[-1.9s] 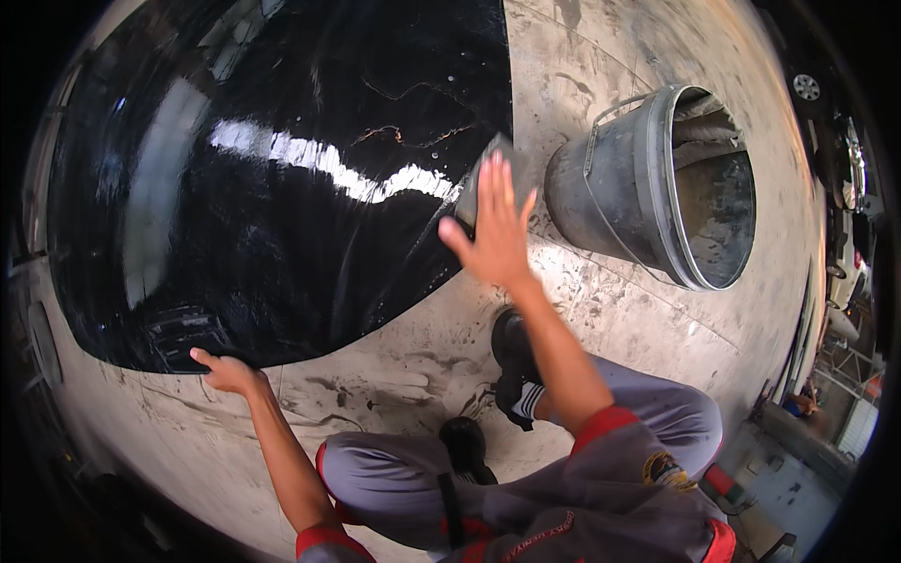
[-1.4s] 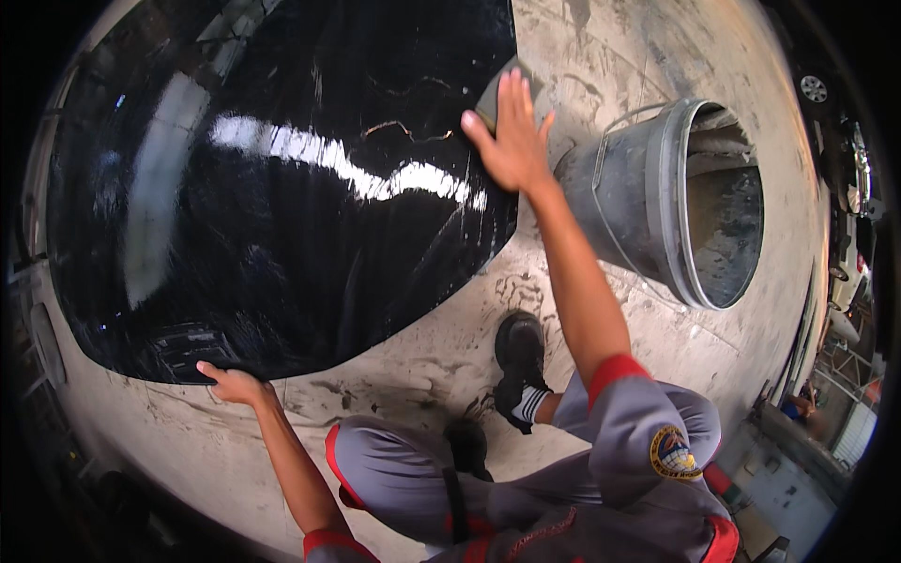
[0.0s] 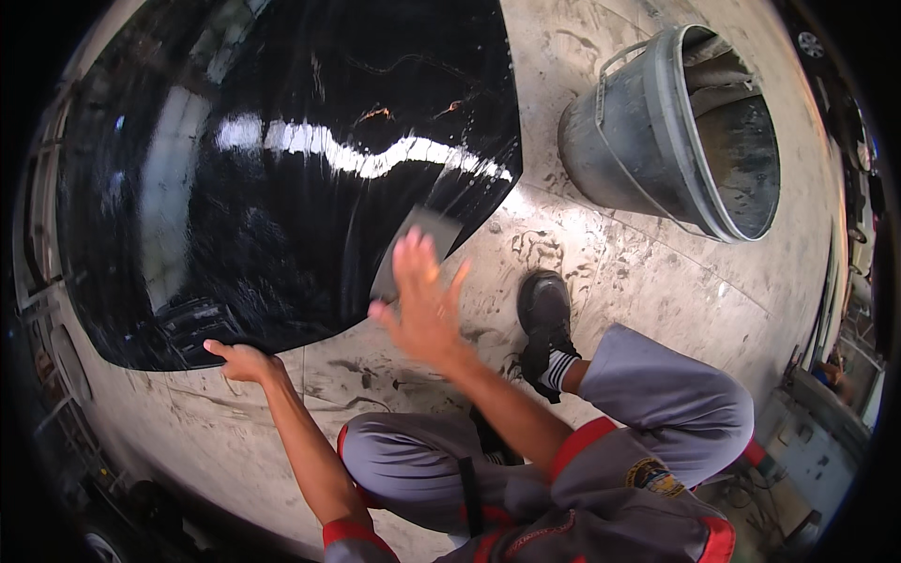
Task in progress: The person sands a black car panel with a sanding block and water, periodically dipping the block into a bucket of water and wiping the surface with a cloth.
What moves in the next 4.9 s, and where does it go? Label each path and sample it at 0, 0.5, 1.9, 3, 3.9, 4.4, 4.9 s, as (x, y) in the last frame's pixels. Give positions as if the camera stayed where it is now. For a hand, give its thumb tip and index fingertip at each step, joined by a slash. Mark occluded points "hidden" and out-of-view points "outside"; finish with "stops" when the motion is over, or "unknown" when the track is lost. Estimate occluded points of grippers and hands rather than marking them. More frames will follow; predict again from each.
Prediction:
grey and yellow sandpaper sanding block: (415, 253) (500, 51) (431, 197) hidden hidden hidden (646, 131)
left hand: (205, 337)/(233, 339) (213, 331)/(237, 335) (211, 327)/(235, 339) (245, 329)/(213, 343) (208, 341)/(203, 358) (216, 373)/(214, 387) (207, 382)/(205, 400)
right hand: (376, 291)/(414, 232) (455, 91)/(497, 56) (440, 178)/(457, 152) (673, 130)/(665, 119) (721, 123)/(718, 113) (644, 160)/(634, 142) (659, 152)/(655, 133)

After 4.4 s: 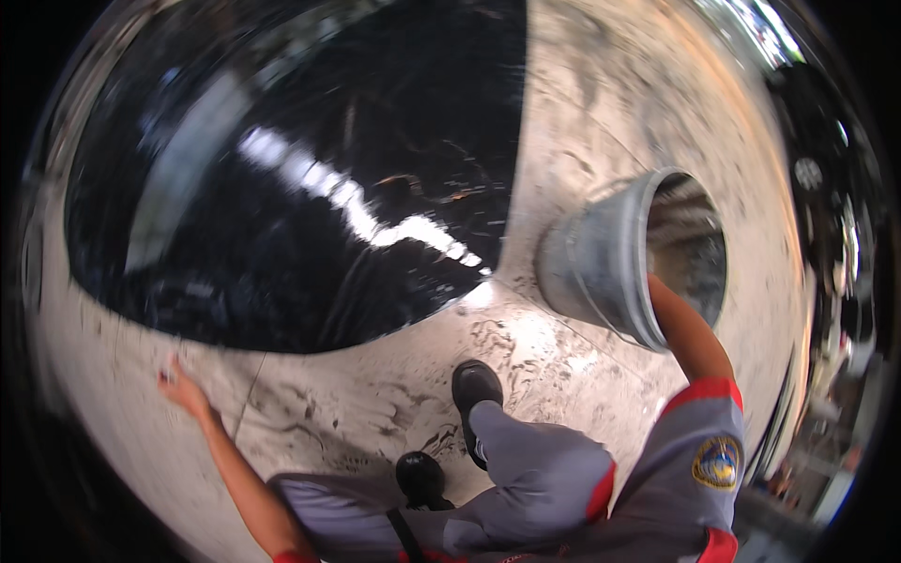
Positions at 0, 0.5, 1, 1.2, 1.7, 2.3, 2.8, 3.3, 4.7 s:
grey and yellow sandpaper sanding block: hidden (622, 255) (614, 262) (475, 283) (410, 305) (425, 315) (409, 319) (442, 311) (495, 260)
left hand: (184, 347)/(175, 360) (171, 352)/(161, 367) (395, 290)/(386, 257) (444, 310)/(445, 278) (377, 324)/(383, 302) (366, 334)/(384, 303) (380, 311)/(377, 319) (411, 316)/(399, 316) (178, 293)/(201, 314)
right hand: (614, 279)/(610, 263) (628, 274)/(630, 257) (611, 291)/(611, 242) (492, 315)/(483, 260) (448, 359)/(407, 354) (420, 392)/(399, 384) (439, 350)/(435, 319) (462, 311)/(447, 296) (439, 296)/(473, 271)

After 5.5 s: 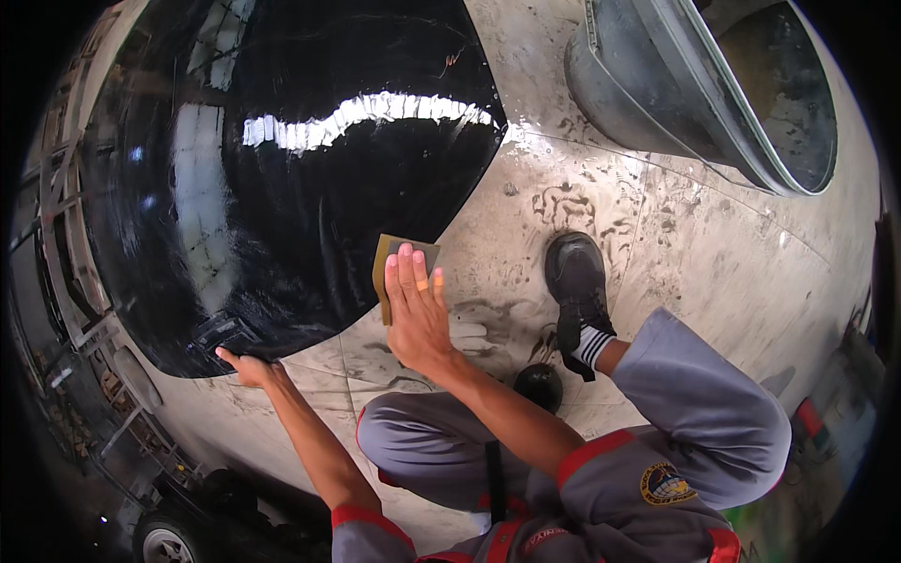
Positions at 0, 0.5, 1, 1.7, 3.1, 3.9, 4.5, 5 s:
grey and yellow sandpaper sanding block: (403, 273) (479, 128) (389, 289) (356, 306) (425, 109) outside (312, 86) (357, 111)
left hand: (216, 350)/(237, 344) (213, 359)/(230, 350) (214, 356)/(228, 342) (220, 357)/(243, 345) (222, 352)/(249, 343) (230, 348)/(259, 345) (235, 356)/(262, 355) (235, 357)/(261, 356)
right hand: (398, 285)/(399, 239) (436, 194)/(456, 142) (390, 307)/(377, 265) (354, 312)/(326, 274) (395, 189)/(403, 135) (349, 56)/(344, 4) (316, 112)/(297, 61) (356, 134)/(327, 84)

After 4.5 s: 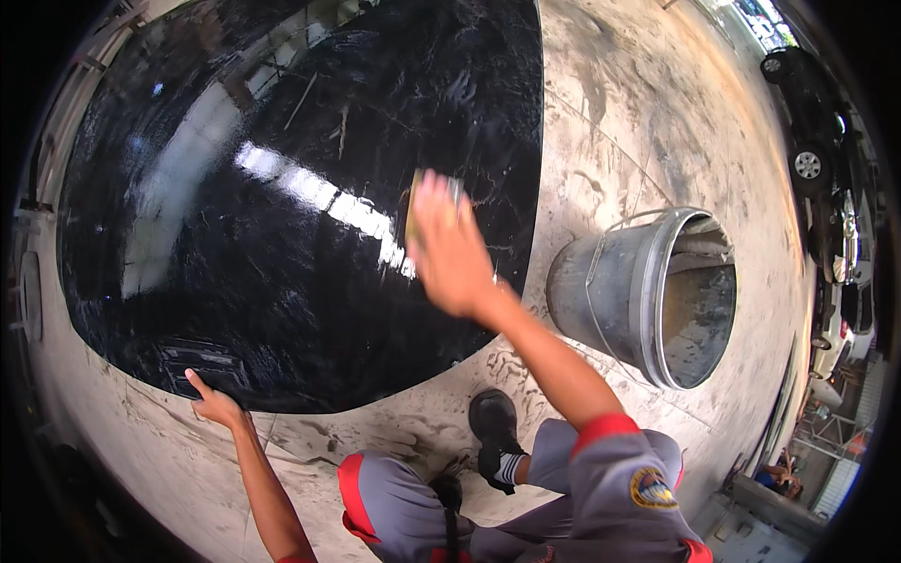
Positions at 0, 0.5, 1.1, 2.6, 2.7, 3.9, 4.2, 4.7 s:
grey and yellow sandpaper sanding block: (431, 205) (449, 248) (449, 159) (440, 51) (442, 58) (423, 107) (360, 286) (274, 245)
left hand: (189, 365)/(209, 375) (192, 367)/(210, 376) (195, 371)/(208, 378) (209, 360)/(218, 367) (211, 358)/(220, 364) (210, 352)/(225, 367) (203, 365)/(216, 380) (205, 356)/(225, 361)
right hand: (420, 227)/(433, 176) (438, 263)/(439, 210) (451, 180)/(460, 134) (419, 91)/(439, 59) (425, 83)/(447, 54) (397, 134)/(421, 94) (347, 324)/(355, 275) (273, 284)/(264, 235)

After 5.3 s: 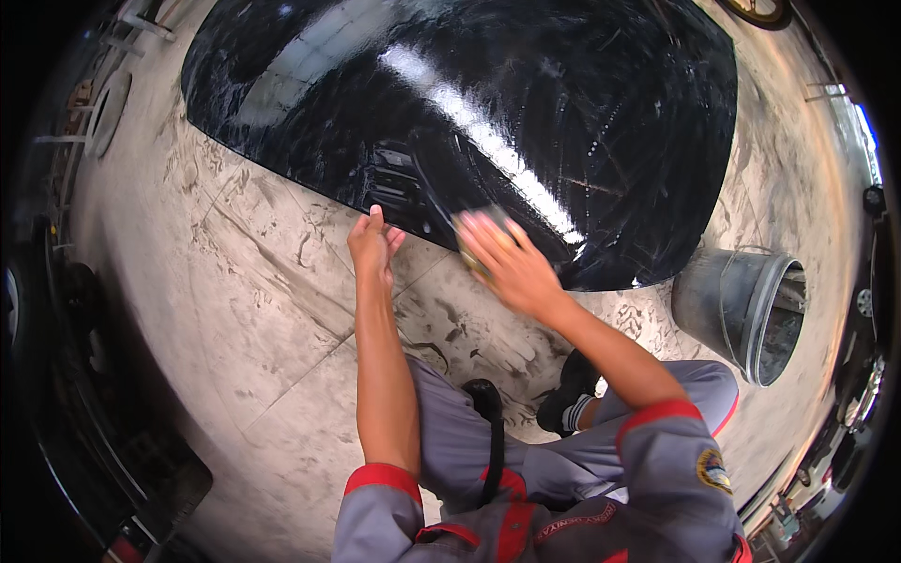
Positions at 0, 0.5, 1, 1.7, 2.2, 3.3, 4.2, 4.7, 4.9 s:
grey and yellow sandpaper sanding block: (483, 239) (531, 271) (569, 179) (514, 215) (508, 204) (744, 326) hidden hidden hidden
grey wiping cloth: (793, 290) (793, 290) (793, 290) (793, 290) (793, 290) (793, 290) (815, 307) (772, 303) (775, 305)
left hand: (377, 206)/(385, 213) (376, 202)/(378, 217) (372, 195)/(373, 213) (360, 204)/(362, 220) (330, 200)/(329, 202) (601, 340)/(564, 356) (629, 364)/(606, 380) (531, 344)/(505, 366) (491, 380)/(465, 402)
right hand: (477, 270)/(465, 229) (538, 291)/(515, 259) (547, 207)/(564, 165) (493, 251)/(502, 205) (487, 242)/(504, 194) (741, 334)/(748, 325) (816, 369)/(802, 376) (769, 328)/(763, 328) (736, 301)/(734, 301)

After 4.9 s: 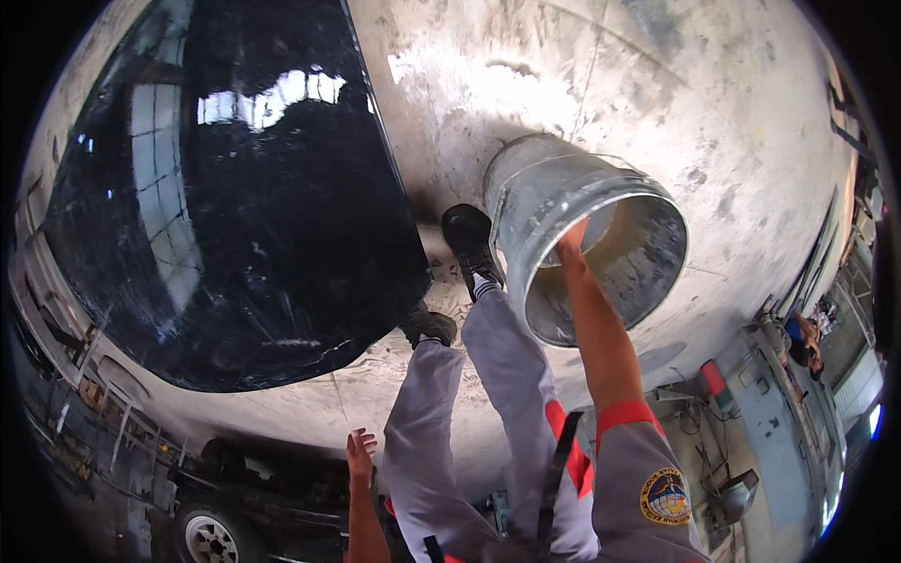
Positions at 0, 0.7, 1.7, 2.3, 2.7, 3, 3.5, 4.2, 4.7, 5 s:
grey wiping cloth: (589, 241) (623, 247) outside outside (151, 26) outside (173, 17) (176, 43) (142, 77) (146, 260)
left hand: (355, 429)/(366, 427) (338, 438)/(355, 431) (360, 490)/(377, 480) (358, 463)/(383, 450) (365, 461)/(389, 450) (354, 452)/(386, 450) (376, 453)/(404, 447) (370, 475)/(396, 470) (420, 484)/(443, 475) (444, 483)/(465, 474)
right hand: (570, 195)/(571, 191) (672, 273)/(665, 264) outside unknown

